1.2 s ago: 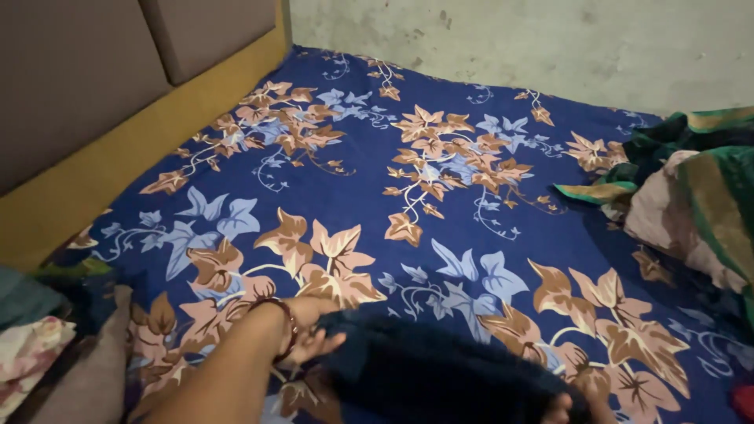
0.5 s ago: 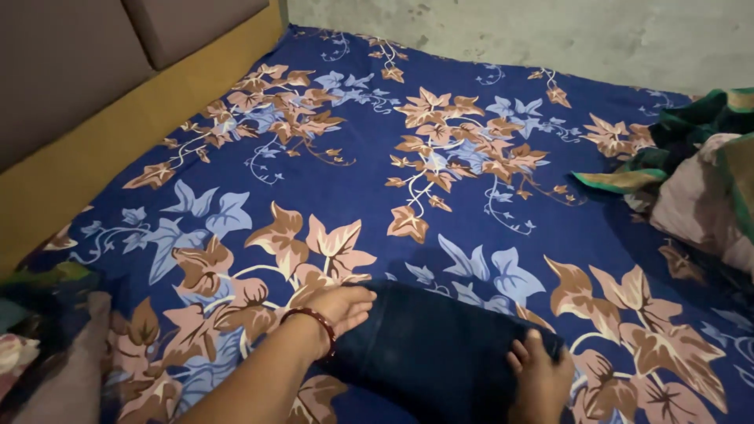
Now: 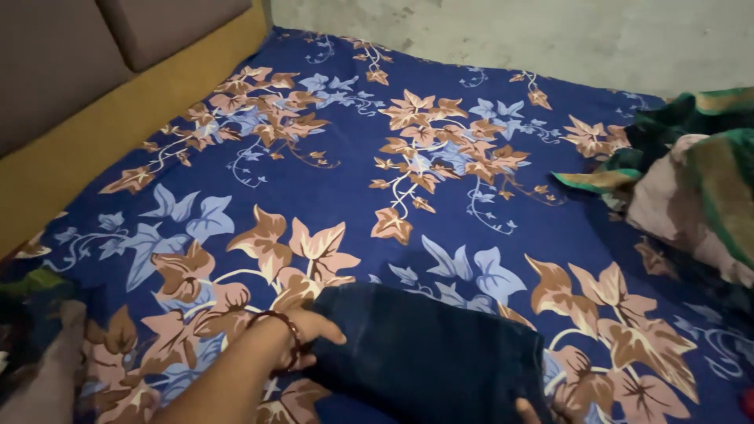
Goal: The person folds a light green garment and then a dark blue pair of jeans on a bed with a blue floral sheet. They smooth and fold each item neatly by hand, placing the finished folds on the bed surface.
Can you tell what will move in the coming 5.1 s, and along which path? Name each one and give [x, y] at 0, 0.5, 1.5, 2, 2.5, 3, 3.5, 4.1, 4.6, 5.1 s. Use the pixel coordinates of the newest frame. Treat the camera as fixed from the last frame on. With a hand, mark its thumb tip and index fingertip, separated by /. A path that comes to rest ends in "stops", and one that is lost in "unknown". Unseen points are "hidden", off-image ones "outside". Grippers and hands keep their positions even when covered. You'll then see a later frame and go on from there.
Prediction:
dark blue jeans: [424, 356] [429, 356] [446, 356] [432, 359] [432, 358] [441, 357] [429, 362] [431, 366] [432, 367] [386, 360]
left hand: [341, 342]/[326, 334] [342, 352]/[309, 332] [345, 381]/[361, 298] [342, 403]/[360, 300] [343, 403]/[361, 300] [344, 386]/[359, 301] [343, 401]/[362, 297] [407, 405]/[420, 339] [421, 354]/[424, 332] [372, 269]/[401, 299]

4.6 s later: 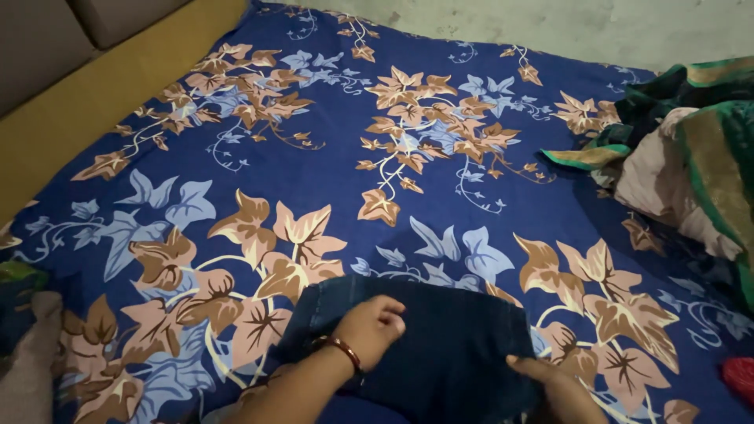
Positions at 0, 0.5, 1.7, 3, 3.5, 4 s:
dark blue jeans: [410, 344] [361, 339] [355, 332] [359, 336] stops
left hand: [399, 332]/[402, 311] [346, 248]/[378, 278] [343, 285]/[322, 265] [390, 345]/[384, 284] [353, 367]/[385, 295] [362, 397]/[387, 288]
right hand: [511, 358]/[521, 357] [340, 341]/[373, 293] [323, 341]/[368, 281] [350, 386]/[378, 348] [366, 315]/[378, 284] [388, 336]/[418, 300]

